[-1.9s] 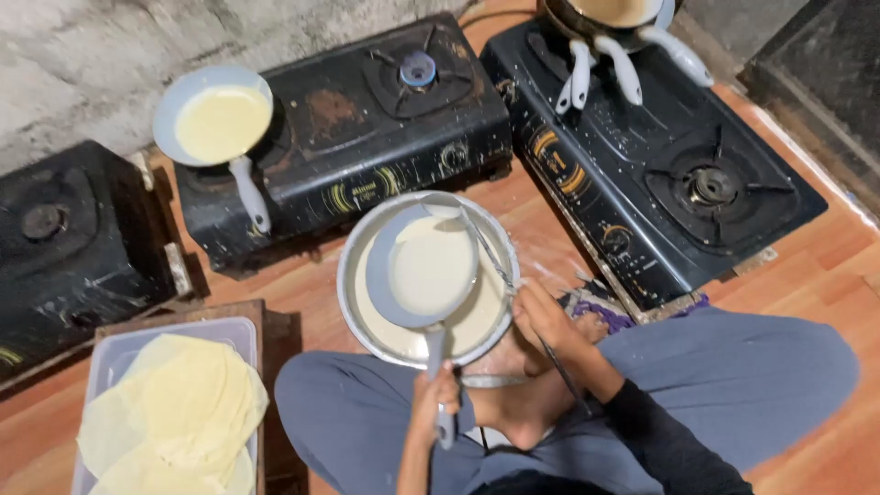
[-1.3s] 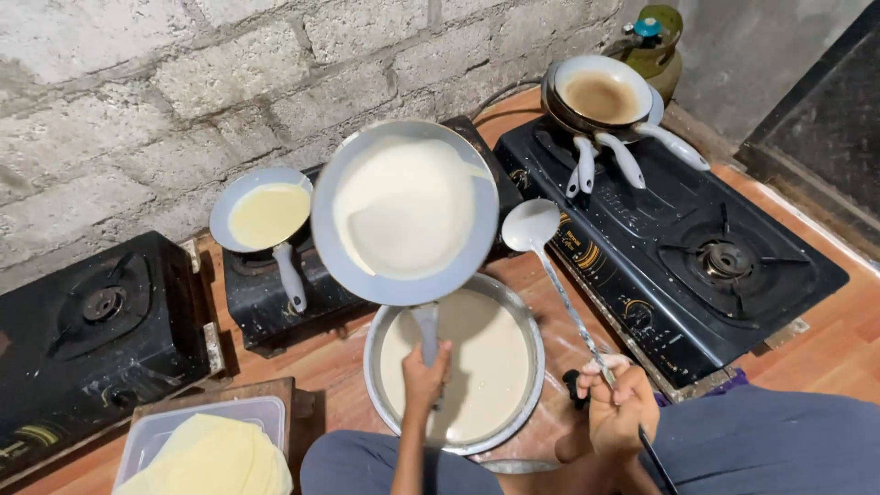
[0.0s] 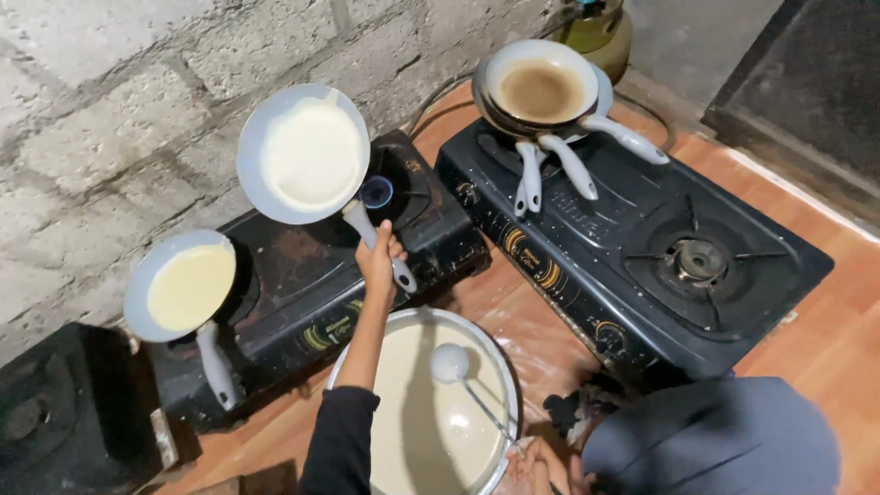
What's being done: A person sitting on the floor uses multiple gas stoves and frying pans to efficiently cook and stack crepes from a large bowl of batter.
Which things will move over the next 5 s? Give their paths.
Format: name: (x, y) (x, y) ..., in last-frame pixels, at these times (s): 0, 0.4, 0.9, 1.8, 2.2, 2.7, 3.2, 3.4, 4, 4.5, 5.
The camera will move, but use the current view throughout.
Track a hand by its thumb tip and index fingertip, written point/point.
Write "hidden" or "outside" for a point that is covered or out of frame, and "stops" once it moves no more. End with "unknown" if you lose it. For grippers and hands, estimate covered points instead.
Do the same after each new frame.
grey-blue frying pan: (305, 157) (348, 169) (354, 181) (358, 191) stops
long-handled metal ladle: (490, 417) (476, 415) (467, 425) (446, 434) (426, 474) outside outside (406, 493) (415, 482) (427, 485) (421, 494)
left hand: (384, 224)/(385, 233) (403, 219)/(406, 225) (408, 228)/(410, 237) (308, 463)/(300, 457) outside outside stops
right hand: (564, 453)/(533, 462) (518, 453)/(515, 463) (521, 474)/(513, 473) (480, 467)/(472, 469) (455, 483)/outside outside outside outside outside (454, 493)/outside outside

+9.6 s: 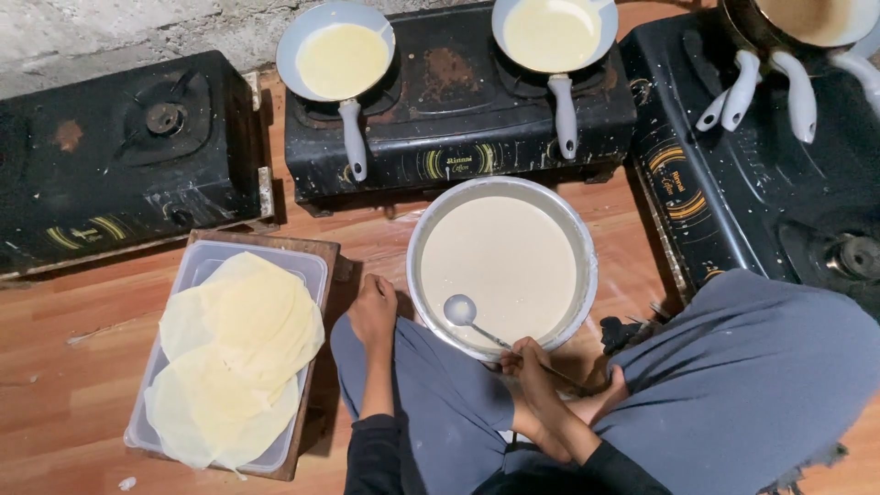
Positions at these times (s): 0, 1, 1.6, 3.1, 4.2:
right hand: (522, 349)/(514, 353) (515, 348)/(506, 357) (513, 352)/(506, 356) (515, 353)/(505, 358) (497, 378)/(494, 374)

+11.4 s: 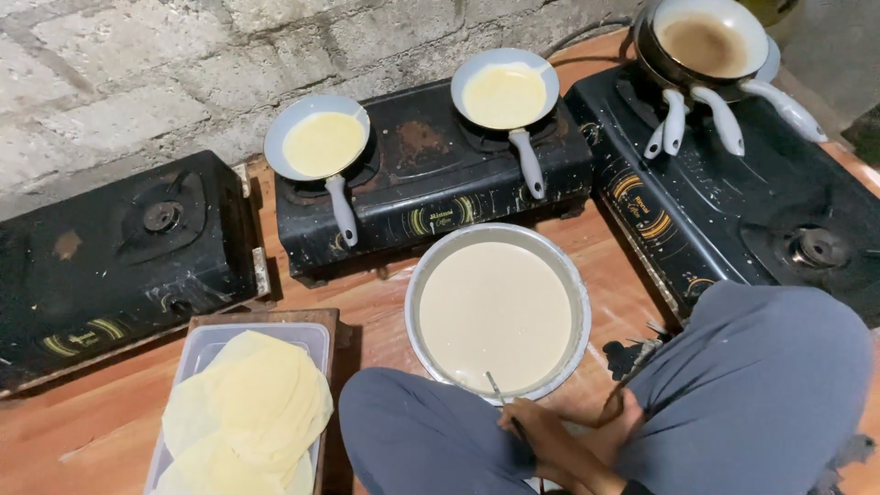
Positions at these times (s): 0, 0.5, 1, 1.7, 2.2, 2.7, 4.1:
long-handled metal ladle: (498, 392) (496, 393) (477, 414) (469, 409) (470, 405) (480, 397) (462, 411)
right hand: (511, 429)/(504, 427) (503, 438)/(510, 430) (493, 439)/(487, 436) (480, 429)/(484, 430) (477, 430)/(484, 430) (489, 420)/(499, 418) (469, 441)/(478, 439)

